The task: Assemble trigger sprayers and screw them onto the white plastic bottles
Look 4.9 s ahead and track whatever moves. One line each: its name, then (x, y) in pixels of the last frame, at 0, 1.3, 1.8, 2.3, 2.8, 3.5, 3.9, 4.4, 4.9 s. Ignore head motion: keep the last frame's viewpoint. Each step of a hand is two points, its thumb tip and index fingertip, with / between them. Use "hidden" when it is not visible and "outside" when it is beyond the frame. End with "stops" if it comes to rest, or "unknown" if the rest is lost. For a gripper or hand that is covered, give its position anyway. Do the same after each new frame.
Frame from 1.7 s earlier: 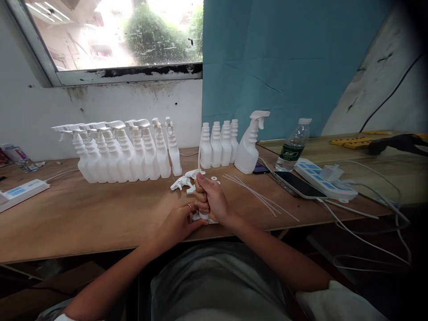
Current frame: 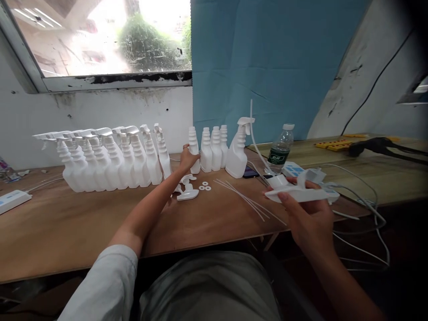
white trigger sprayer head: (301, 190) hidden (202, 142) (196, 141) (193, 143) (195, 142) (194, 141) (194, 140) (203, 139)
white plastic bottle: (194, 153) (211, 184) (204, 190) (199, 189) (197, 191) (198, 191) (197, 191) (197, 190) (204, 188)
left hand: (199, 156)/(190, 145) (207, 196)/(224, 170) (208, 193)/(209, 172) (198, 140)/(197, 138) (196, 141)/(195, 139) (197, 141)/(194, 139) (196, 138)/(194, 139) (62, 85)/(80, 86) (27, 87)/(54, 103)

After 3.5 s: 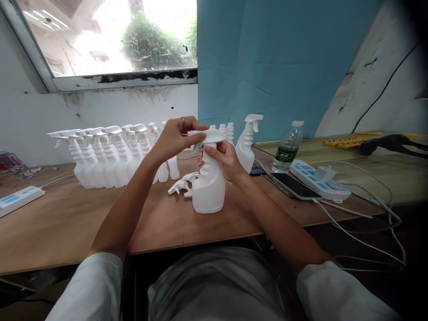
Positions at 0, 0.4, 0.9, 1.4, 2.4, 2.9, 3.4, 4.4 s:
white trigger sprayer head: (210, 136) (208, 135) (206, 136) (211, 135) (177, 127) stops
white plastic bottle: (209, 185) (207, 186) (207, 186) (210, 185) (182, 159) stops
white trigger sprayer head: (178, 186) (178, 186) (178, 186) (178, 186) (178, 186) (181, 184) (179, 178) (205, 208)
small white ring washer: (211, 181) (211, 181) (211, 181) (211, 181) (211, 181) (211, 181) (212, 182) (205, 195)
left hand: (207, 137)/(204, 135) (207, 133)/(203, 135) (82, 83)/(97, 83) (51, 85)/(74, 100) (68, 107)/(71, 105) (182, 185)/(186, 182) (180, 183)/(185, 177) (203, 210)/(206, 196)
right hand: (206, 147)/(205, 147) (193, 147)/(196, 146) (193, 150)/(199, 151) (207, 168)/(216, 158) (180, 147)/(180, 139) (205, 162)/(203, 160) (215, 182)/(208, 181) (213, 195)/(206, 197)

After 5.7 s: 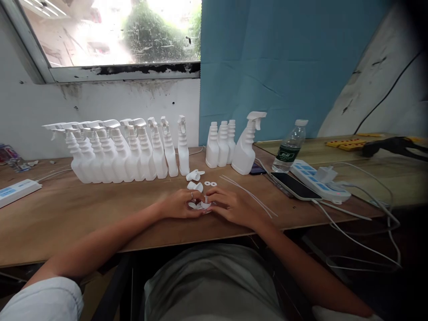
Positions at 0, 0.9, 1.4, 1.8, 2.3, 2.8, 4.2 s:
thin white dip tube: (246, 191) (246, 188) (231, 177) (238, 155) (224, 162) (242, 163) (237, 163)
left hand: (205, 213)/(205, 205) (203, 214)/(202, 202) (203, 215)/(208, 198) (204, 214)/(211, 197) (204, 214)/(211, 196) (203, 214)/(213, 198) (206, 214)/(209, 209)
right hand: (210, 206)/(207, 208) (250, 189)/(252, 193) (231, 191)/(234, 192) (214, 188)/(215, 193) (209, 192)/(214, 196) (211, 196)/(214, 202) (206, 196)/(212, 203)

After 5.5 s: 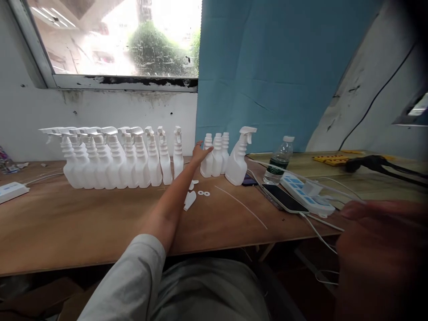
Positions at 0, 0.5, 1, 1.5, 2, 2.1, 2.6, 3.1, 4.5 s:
white trigger sprayer head: hidden (398, 216) (294, 175) (235, 152) (223, 153) (222, 153) (221, 153) (220, 154) (195, 130)
white plastic bottle: (207, 158) (218, 148) (216, 180) (218, 209) (211, 210) (211, 209) (210, 209) (209, 210) (198, 161)
left hand: (212, 148)/(204, 141) (219, 156)/(224, 139) (226, 179)/(246, 170) (214, 177)/(221, 172) (224, 152)/(217, 151) (223, 153)/(215, 152) (221, 154)/(211, 153) (218, 154)/(208, 153) (166, 123)/(167, 125)

